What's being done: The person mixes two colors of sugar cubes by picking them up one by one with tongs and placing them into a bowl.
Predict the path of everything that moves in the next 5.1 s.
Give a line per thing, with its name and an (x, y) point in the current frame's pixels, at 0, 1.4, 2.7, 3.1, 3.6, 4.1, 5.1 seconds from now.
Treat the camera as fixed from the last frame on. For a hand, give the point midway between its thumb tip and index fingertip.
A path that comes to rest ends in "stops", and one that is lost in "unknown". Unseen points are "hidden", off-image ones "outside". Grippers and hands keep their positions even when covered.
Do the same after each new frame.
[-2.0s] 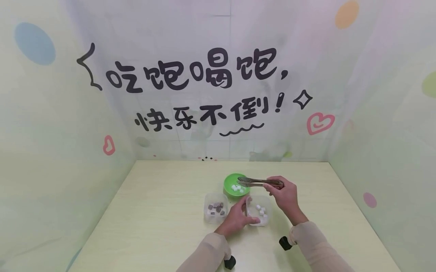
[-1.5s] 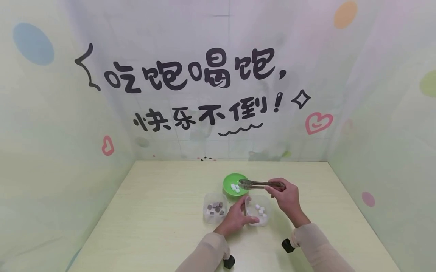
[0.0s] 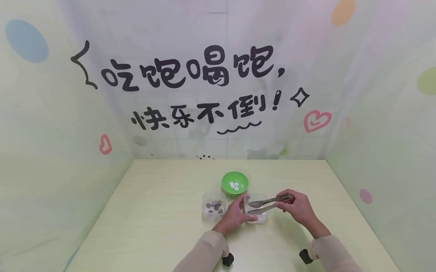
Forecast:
metal tongs: (270, 203) (270, 203) (267, 187) (264, 183) (261, 178) (259, 178) (264, 184)
right hand: (269, 200) (269, 201) (268, 187) (263, 182) (260, 178) (258, 177) (264, 183)

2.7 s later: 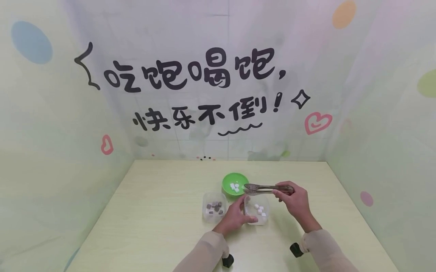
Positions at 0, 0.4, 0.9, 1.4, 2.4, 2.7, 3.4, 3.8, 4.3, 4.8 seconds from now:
metal tongs: (268, 188) (264, 184) (261, 180) (259, 179) (265, 185) (268, 189) (273, 196) (274, 200) (272, 203) (270, 206)
right hand: (268, 189) (264, 184) (261, 179) (258, 179) (264, 184) (268, 189) (274, 195) (273, 200) (270, 203) (268, 205)

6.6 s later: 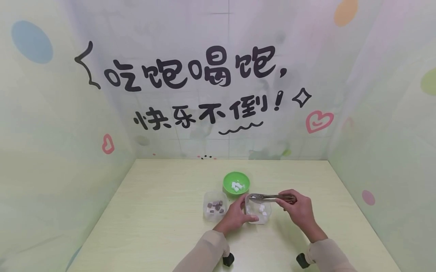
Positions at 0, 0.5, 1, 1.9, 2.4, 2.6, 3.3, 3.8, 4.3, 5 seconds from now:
metal tongs: (272, 198) (271, 192) (266, 185) (261, 181) (261, 180) (262, 181) (268, 190) (275, 197) (276, 203) (271, 206)
right hand: (271, 198) (270, 192) (265, 185) (261, 181) (261, 181) (262, 181) (269, 190) (275, 198) (277, 202) (269, 205)

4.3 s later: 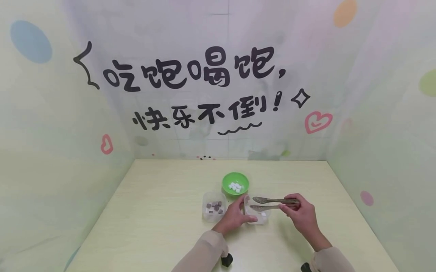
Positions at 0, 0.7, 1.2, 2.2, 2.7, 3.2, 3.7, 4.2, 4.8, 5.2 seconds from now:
metal tongs: (275, 203) (270, 206) (270, 206) (271, 201) (272, 196) (271, 191) (266, 184) (263, 180) (263, 180) (265, 185)
right hand: (276, 203) (268, 205) (268, 206) (272, 201) (274, 196) (271, 190) (266, 184) (264, 181) (263, 180) (266, 185)

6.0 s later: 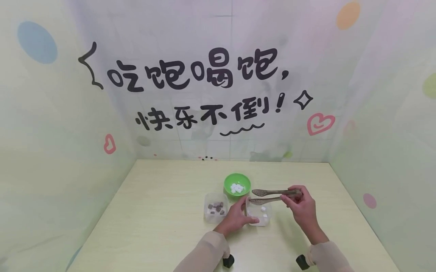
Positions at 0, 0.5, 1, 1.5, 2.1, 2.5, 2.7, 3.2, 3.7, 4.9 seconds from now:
metal tongs: (276, 195) (275, 201) (274, 203) (273, 203) (273, 203) (272, 203) (272, 203) (273, 200) (274, 195) (266, 181)
right hand: (279, 193) (276, 199) (272, 200) (269, 201) (270, 199) (269, 200) (269, 200) (273, 196) (275, 192) (268, 178)

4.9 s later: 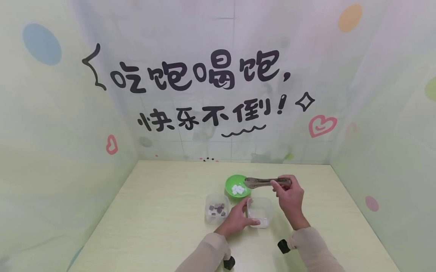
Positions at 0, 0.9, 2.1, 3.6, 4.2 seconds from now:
metal tongs: (268, 182) (265, 181) (273, 198) (275, 207) (274, 208)
right hand: (269, 180) (267, 178) (276, 193) (273, 203) (272, 203)

